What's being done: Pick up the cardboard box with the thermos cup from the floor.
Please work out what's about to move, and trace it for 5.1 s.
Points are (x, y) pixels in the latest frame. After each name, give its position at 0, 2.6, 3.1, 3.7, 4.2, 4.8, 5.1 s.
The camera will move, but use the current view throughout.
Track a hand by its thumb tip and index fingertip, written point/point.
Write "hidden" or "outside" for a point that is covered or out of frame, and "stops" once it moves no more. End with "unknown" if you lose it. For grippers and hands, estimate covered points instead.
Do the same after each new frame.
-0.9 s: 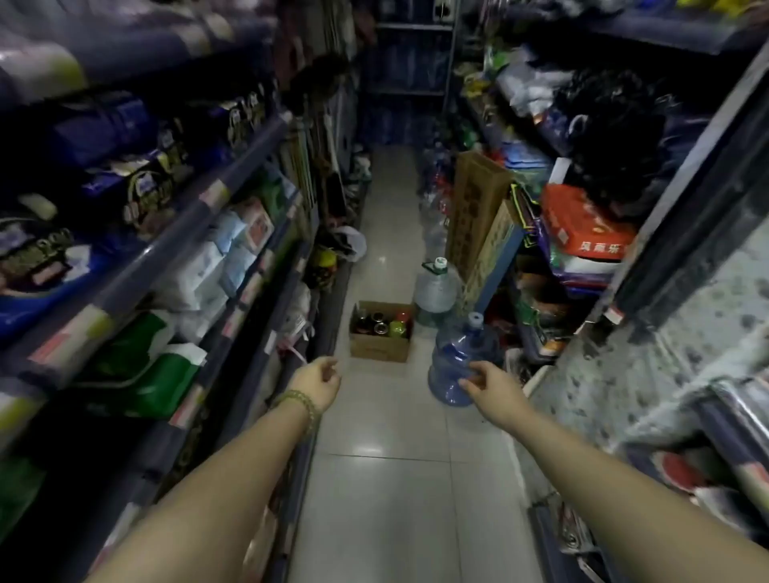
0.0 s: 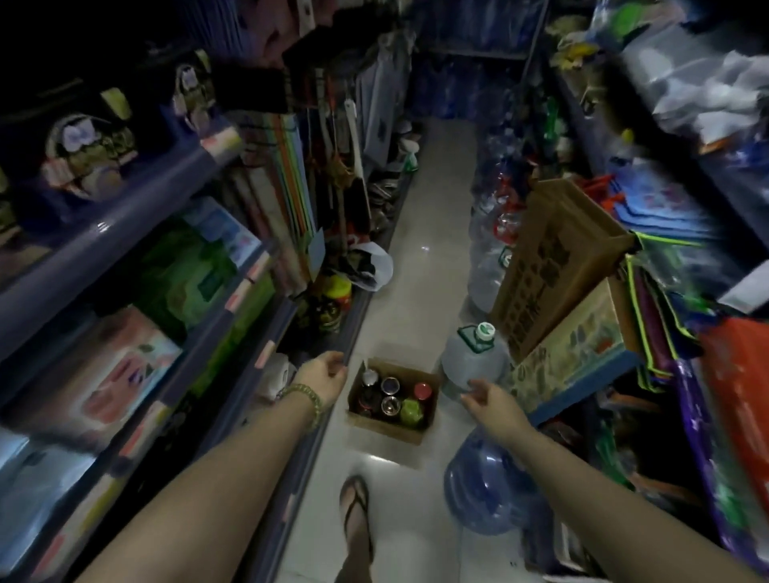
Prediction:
open cardboard box: (393, 400) (419, 369) (476, 444) outside outside hidden hidden
gold thermos: (390, 408) (421, 351) (481, 427) outside outside hidden hidden
lime green sport bottle: (411, 412) (448, 366) (496, 474) outside outside hidden hidden
clear leaf-print bottle with black and orange lid: (368, 403) (391, 338) (460, 386) outside outside hidden hidden
dark navy thermos: (390, 386) (422, 326) (505, 399) outside outside hidden hidden
clear glass bottle with silver lid: (369, 379) (401, 311) (492, 364) outside outside hidden hidden
red thermos with black strap: (422, 392) (467, 349) (541, 475) outside outside hidden hidden
left hand: (345, 368)/(342, 357) (373, 319)/(384, 292) (457, 351)/(486, 331) outside unknown
right hand: (458, 397)/(467, 392) (489, 378)/(501, 368) (545, 542)/(596, 547) outside outside unknown

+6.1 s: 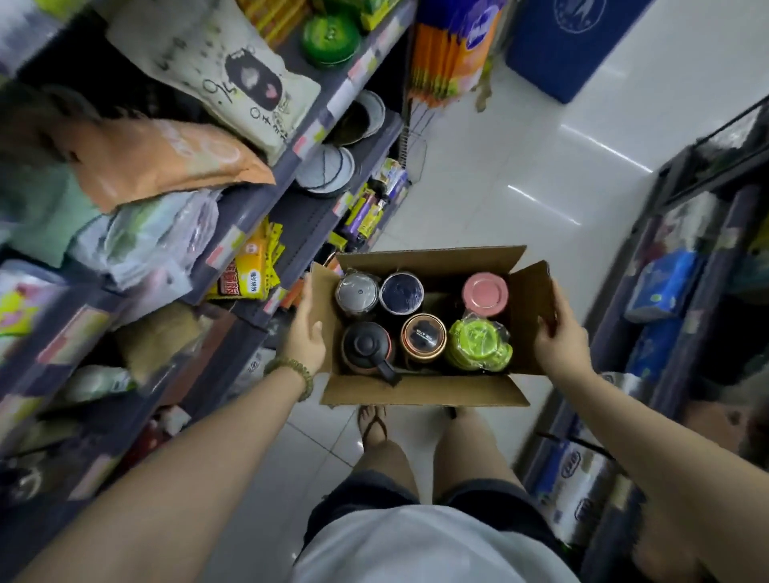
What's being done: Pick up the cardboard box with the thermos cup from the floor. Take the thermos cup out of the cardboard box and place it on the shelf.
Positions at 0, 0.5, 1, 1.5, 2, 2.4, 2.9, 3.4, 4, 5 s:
open cardboard box: (427, 327) (331, 364) outside outside outside outside (316, 567) (321, 562) outside outside
gold thermos: (423, 338) (350, 355) outside outside (321, 577) (326, 537) (337, 514) (340, 511) (334, 532) (338, 506)
lime green sport bottle: (477, 344) (384, 314) (285, 548) outside (299, 550) (310, 512) (315, 497) (318, 493) (315, 517) (319, 496)
clear leaf-print bottle with black and orange lid: (367, 346) (330, 414) outside outside outside (345, 567) (351, 551) (355, 547) (344, 571) (344, 571)
dark navy thermos: (401, 293) (301, 353) outside outside outside (318, 566) (327, 540) (330, 536) (326, 544) (326, 544)
clear glass bottle with silver lid: (357, 293) (275, 398) outside outside outside outside (347, 570) (350, 567) (342, 579) (342, 579)
red thermos with black strap: (485, 295) (346, 283) (229, 566) outside (274, 576) (287, 533) (294, 520) stops
left hand: (316, 322)/(308, 271) (287, 463)/(236, 457) outside outside outside (374, 580)/outside (380, 569)/outside (384, 565)/outside (342, 558)/(337, 580) (338, 492)/(339, 520)
right hand: (542, 319)/(553, 276) (393, 258)/(358, 228) (233, 490)/(197, 482) outside (259, 538)/(235, 558) (277, 500)/(257, 514) (281, 484)/(261, 495) (282, 482)/(261, 489) (306, 514)/(282, 534) (331, 491)/(309, 505)

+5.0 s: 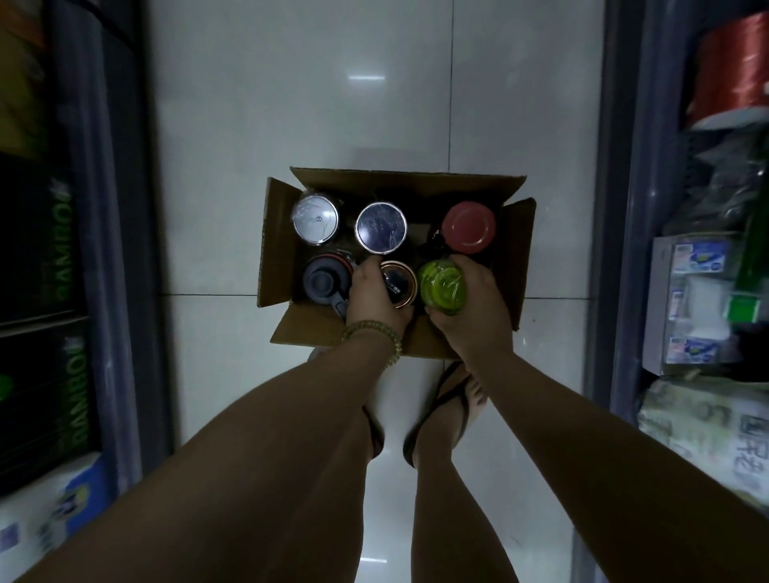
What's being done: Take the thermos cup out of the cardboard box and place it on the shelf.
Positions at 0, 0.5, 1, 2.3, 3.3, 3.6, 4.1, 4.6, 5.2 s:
lime green sport bottle: (442, 285) (543, 291) hidden hidden hidden hidden hidden hidden hidden
left hand: (410, 306)/(380, 259) (431, 331)/(400, 220) unknown
right hand: (426, 306)/(450, 257) (519, 348)/(615, 220) unknown

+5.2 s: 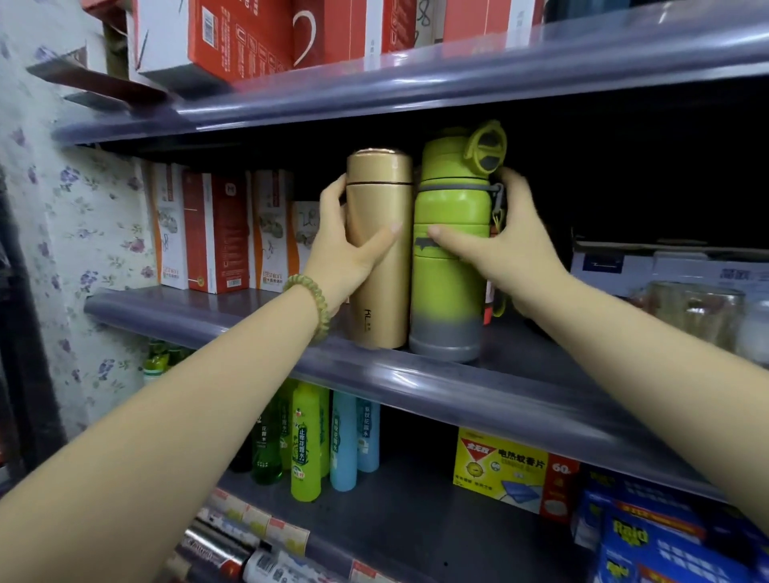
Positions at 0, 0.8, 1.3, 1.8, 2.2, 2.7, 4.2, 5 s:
left hand: (404, 226)/(356, 181) (408, 247)/(364, 194) (388, 258)/(346, 214) (192, 497)/(163, 445) outside outside outside outside
right hand: (428, 225)/(482, 168) (441, 226)/(492, 173) (457, 235)/(533, 175) (257, 485)/(280, 413) outside outside outside outside

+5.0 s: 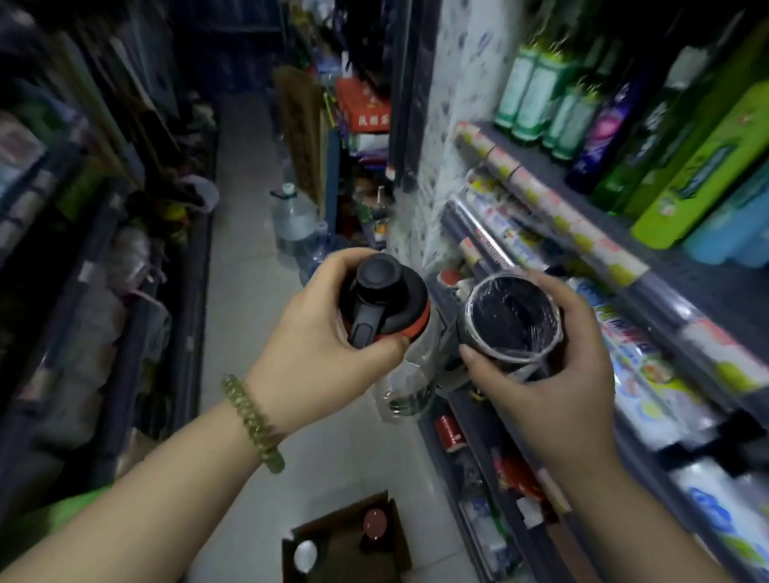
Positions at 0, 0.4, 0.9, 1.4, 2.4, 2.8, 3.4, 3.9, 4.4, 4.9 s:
clear leaf-print bottle with black and orange lid: (396, 337) hidden hidden hidden outside outside outside outside outside outside
dark navy thermos: (502, 331) outside hidden hidden outside outside outside outside outside outside
left hand: (405, 342)/(396, 268) outside unknown
right hand: (464, 355)/(520, 281) outside unknown

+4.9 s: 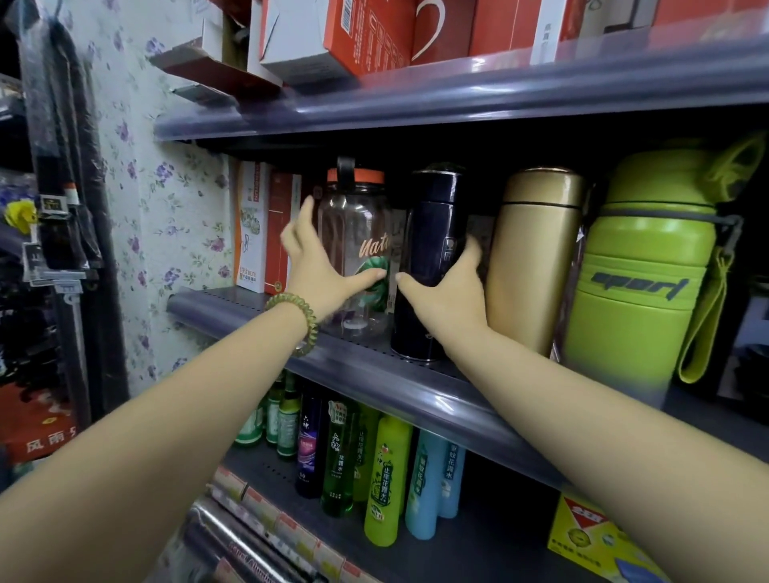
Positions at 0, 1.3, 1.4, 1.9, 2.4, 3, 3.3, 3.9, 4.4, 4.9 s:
clear leaf-print bottle with black and orange lid: (357, 250) (352, 343) stops
clear glass bottle with silver lid: hidden hidden hidden outside outside outside outside hidden outside (287, 451)
left hand: (383, 268)/(316, 200) (272, 528)/(244, 480) outside outside outside outside outside outside outside (348, 497)/(330, 370)
right hand: (400, 274)/(459, 238) (315, 548)/(340, 466) outside/(305, 556) outside outside outside outside outside outside outside/(555, 447)

